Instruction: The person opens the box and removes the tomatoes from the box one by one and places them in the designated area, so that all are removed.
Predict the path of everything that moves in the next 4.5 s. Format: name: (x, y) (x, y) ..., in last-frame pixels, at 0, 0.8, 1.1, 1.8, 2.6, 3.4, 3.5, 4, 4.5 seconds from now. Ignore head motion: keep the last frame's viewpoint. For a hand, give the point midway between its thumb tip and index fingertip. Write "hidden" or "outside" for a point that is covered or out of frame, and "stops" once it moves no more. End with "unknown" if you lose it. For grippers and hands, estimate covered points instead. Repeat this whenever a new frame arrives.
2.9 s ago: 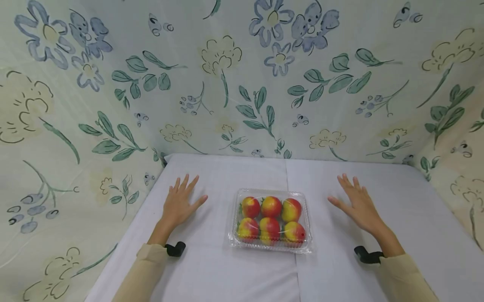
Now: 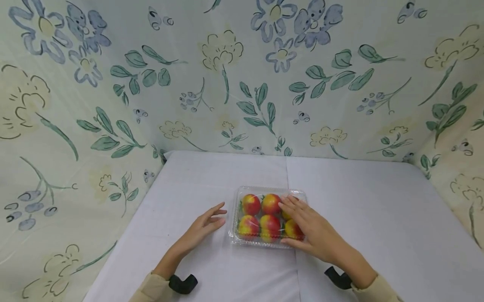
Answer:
left hand: (227, 213) (231, 223) (231, 227) (232, 232) (234, 233) (235, 234) (235, 235) stops
right hand: (284, 225) (279, 230) (276, 232) (270, 234) unknown

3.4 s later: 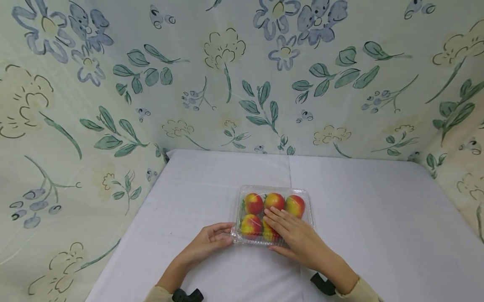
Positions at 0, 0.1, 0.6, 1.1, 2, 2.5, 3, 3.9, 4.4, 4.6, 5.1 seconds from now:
right hand: (271, 235) (271, 235) (271, 236) (271, 236) (271, 237) (270, 235) (270, 235) (269, 230) (275, 227) (277, 225) (283, 217)

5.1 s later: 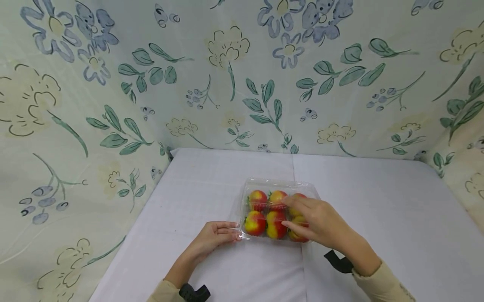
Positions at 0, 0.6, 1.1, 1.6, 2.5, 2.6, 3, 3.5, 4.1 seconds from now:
clear plastic clamshell box: (278, 213) (278, 212) (279, 212) (279, 211) (278, 207) (278, 207) (279, 206) stops
right hand: (287, 215) (298, 207) (307, 195) (315, 184) (324, 174) (324, 173) (323, 174) (323, 172) (322, 167)

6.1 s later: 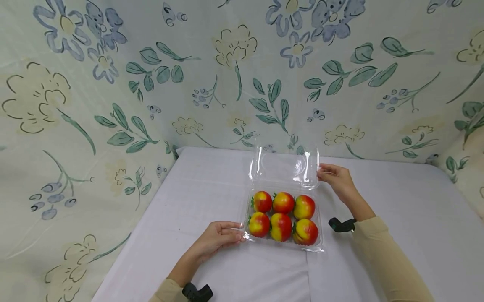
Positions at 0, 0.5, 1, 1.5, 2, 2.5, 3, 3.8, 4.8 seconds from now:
left hand: (246, 233) (246, 233) (245, 233) (245, 233) (246, 232) (246, 232) (245, 231) (242, 214) (245, 204)
right hand: (323, 169) (321, 170) (321, 172) (321, 174) (320, 176) (321, 174) (325, 173) (330, 173) (332, 181)

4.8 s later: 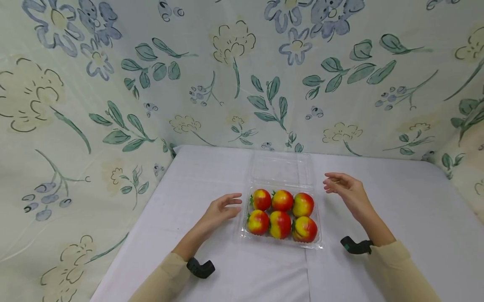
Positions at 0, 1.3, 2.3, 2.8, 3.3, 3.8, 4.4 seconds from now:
right hand: (330, 179) (317, 201) (313, 219) (311, 223) (310, 225) (307, 228) (307, 230)

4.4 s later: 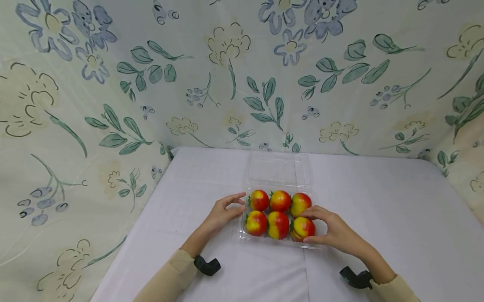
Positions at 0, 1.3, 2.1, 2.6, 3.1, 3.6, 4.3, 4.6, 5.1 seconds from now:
red and yellow tomato: (302, 229) (304, 226) (308, 217) (316, 206) (322, 201) (327, 195) (332, 188) stops
right hand: (305, 229) (309, 225) (317, 215) (327, 205) (334, 200) (339, 195) (345, 188) stops

